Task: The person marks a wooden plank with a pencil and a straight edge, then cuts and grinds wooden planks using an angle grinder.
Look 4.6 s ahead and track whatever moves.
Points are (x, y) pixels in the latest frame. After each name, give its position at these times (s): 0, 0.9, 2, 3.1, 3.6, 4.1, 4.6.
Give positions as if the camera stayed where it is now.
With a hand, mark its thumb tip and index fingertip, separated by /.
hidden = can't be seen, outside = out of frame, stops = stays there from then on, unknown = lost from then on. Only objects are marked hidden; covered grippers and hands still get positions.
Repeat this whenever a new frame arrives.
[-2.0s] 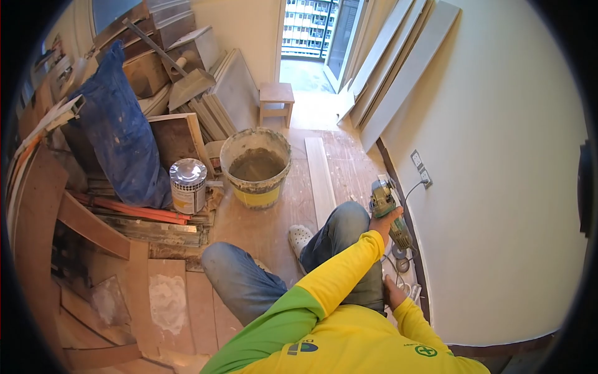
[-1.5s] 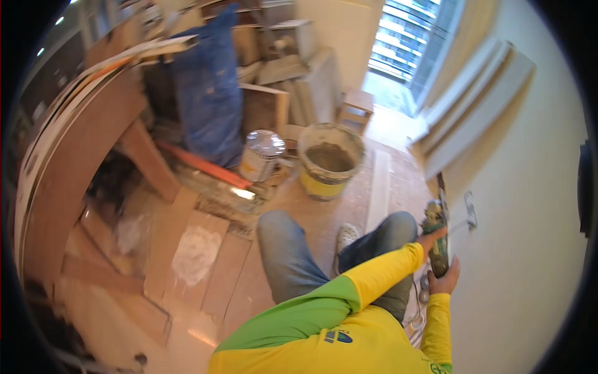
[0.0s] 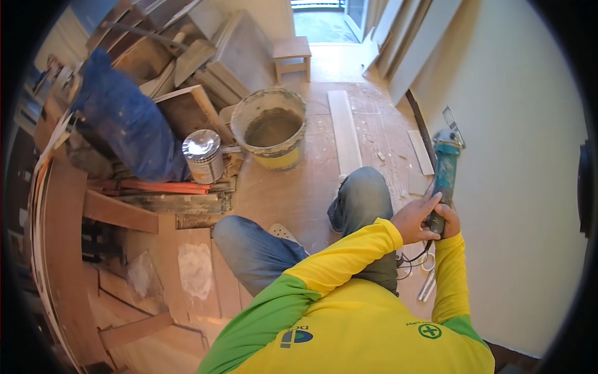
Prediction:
teal angle grinder: (445, 178) (361, 102) (336, 94) stops
left hand: (433, 238)/(437, 193) (275, 132)/(265, 122) (274, 134)/(268, 134) stops
right hand: (440, 204)/(433, 191) (358, 118)/(370, 111) (332, 107)/(343, 104) stops

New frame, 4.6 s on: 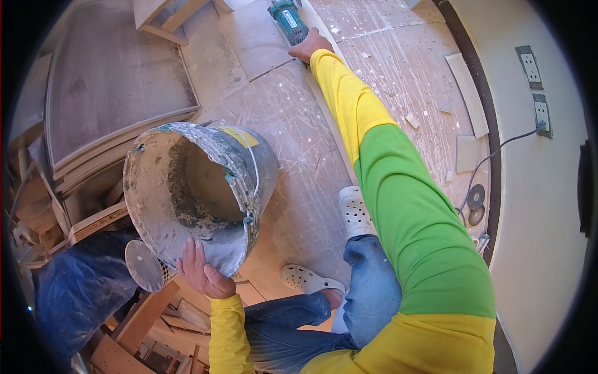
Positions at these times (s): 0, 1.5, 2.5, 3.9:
teal angle grinder: (290, 21) (296, 29) (297, 33) (305, 45)
right hand: (292, 51)/(311, 35) (297, 61)/(319, 43) (298, 66)/(320, 49) (306, 78)/(327, 60)

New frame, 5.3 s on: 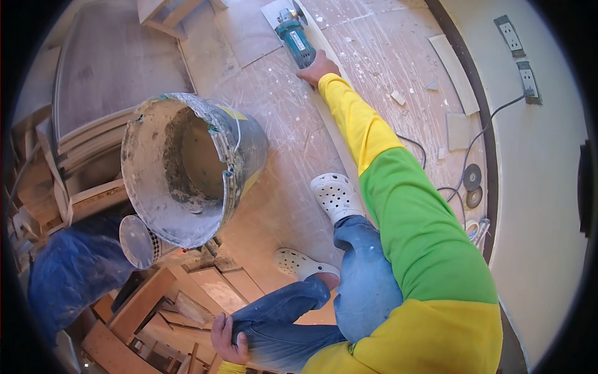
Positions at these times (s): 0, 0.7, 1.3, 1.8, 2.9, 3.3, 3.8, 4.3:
teal angle grinder: (297, 43) (301, 49) (304, 55) (307, 61) (310, 64) (314, 70) (315, 75) (320, 83)
left hand: (244, 335)/(230, 320) (244, 346)/(229, 332) (245, 355)/(231, 342) (244, 355)/(230, 341) (245, 352)/(224, 336) outside/(228, 356) (248, 359)/(225, 343) (246, 358)/(225, 344)
right hand: (300, 74)/(318, 57) (304, 81)/(322, 64) (307, 88)/(326, 70) (310, 94)/(329, 76) (313, 100)/(333, 81) (318, 106)/(336, 87) (319, 112)/(337, 91) (322, 120)/(341, 100)

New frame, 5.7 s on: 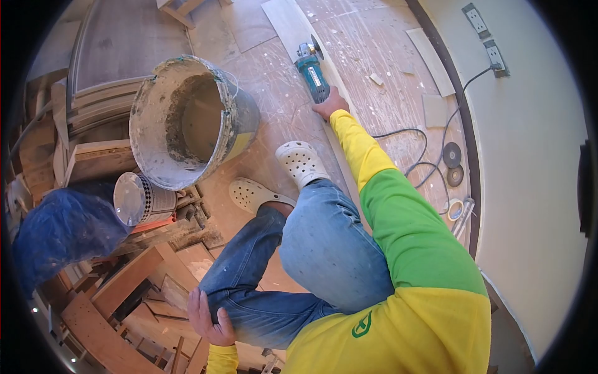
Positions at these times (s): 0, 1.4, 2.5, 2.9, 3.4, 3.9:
teal angle grinder: (313, 77) (320, 91) (325, 101) (326, 105) (328, 109) (331, 114)
right hand: (315, 108)/(331, 90) (322, 124)/(338, 106) (326, 135)/(343, 115) (329, 138)/(344, 119) (330, 143)/(347, 122) (332, 147)/(349, 127)

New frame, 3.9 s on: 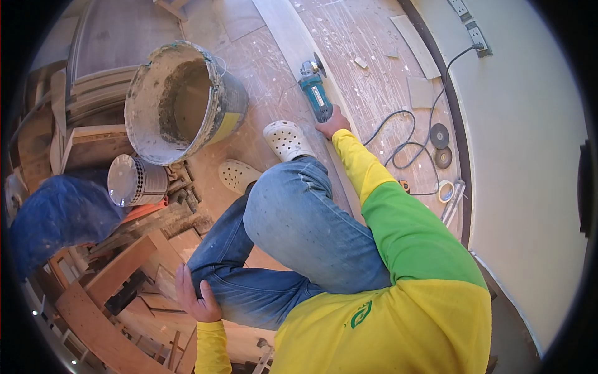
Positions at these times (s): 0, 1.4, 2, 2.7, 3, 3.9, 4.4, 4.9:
teal angle grinder: (316, 94) (321, 106) (323, 112) (326, 117) (327, 120) (331, 129) (333, 134) (335, 139)
right hand: (317, 126)/(334, 107) (322, 138)/(339, 119) (324, 143)/(341, 124) (327, 149)/(344, 129) (328, 152)/(345, 131) (331, 161)/(348, 141) (333, 165)/(350, 144) (336, 170)/(351, 149)

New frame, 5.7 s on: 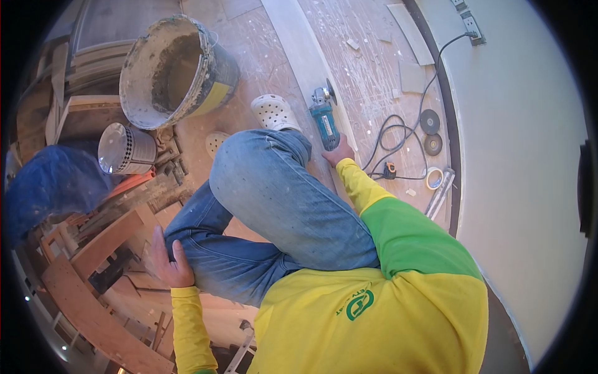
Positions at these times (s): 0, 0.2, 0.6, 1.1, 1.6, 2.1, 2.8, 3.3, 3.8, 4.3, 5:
teal angle grinder: (325, 122) (325, 124) (328, 130) (335, 133) (376, 107) (321, 118) (308, 119) (304, 116) (300, 104) (338, 62) (358, 34)
long pale wooden plank: (318, 82) (318, 82) (318, 82) (318, 82) (318, 82) (318, 82) (329, 97) (319, 80) (316, 32) outside outside
left hand: (174, 242)/(158, 228) (174, 242)/(158, 228) (173, 242)/(158, 228) (172, 243)/(153, 228) (393, 135)/(355, 107) (348, 121)/(349, 115) (329, 110)/(345, 113) (324, 112)/(335, 112) (323, 103)/(330, 106) (386, 85)/(355, 72) (220, 63)/(172, 34)
right hand: (323, 153)/(340, 134) (324, 154)/(341, 135) (326, 160)/(342, 141) (335, 167)/(350, 148) (357, 170)/(380, 128) (369, 144)/(361, 143) (342, 203)/(345, 202) (344, 194)/(342, 195) (334, 100)/(331, 106) (342, 147)/(374, 89) (358, 89)/(379, 56)

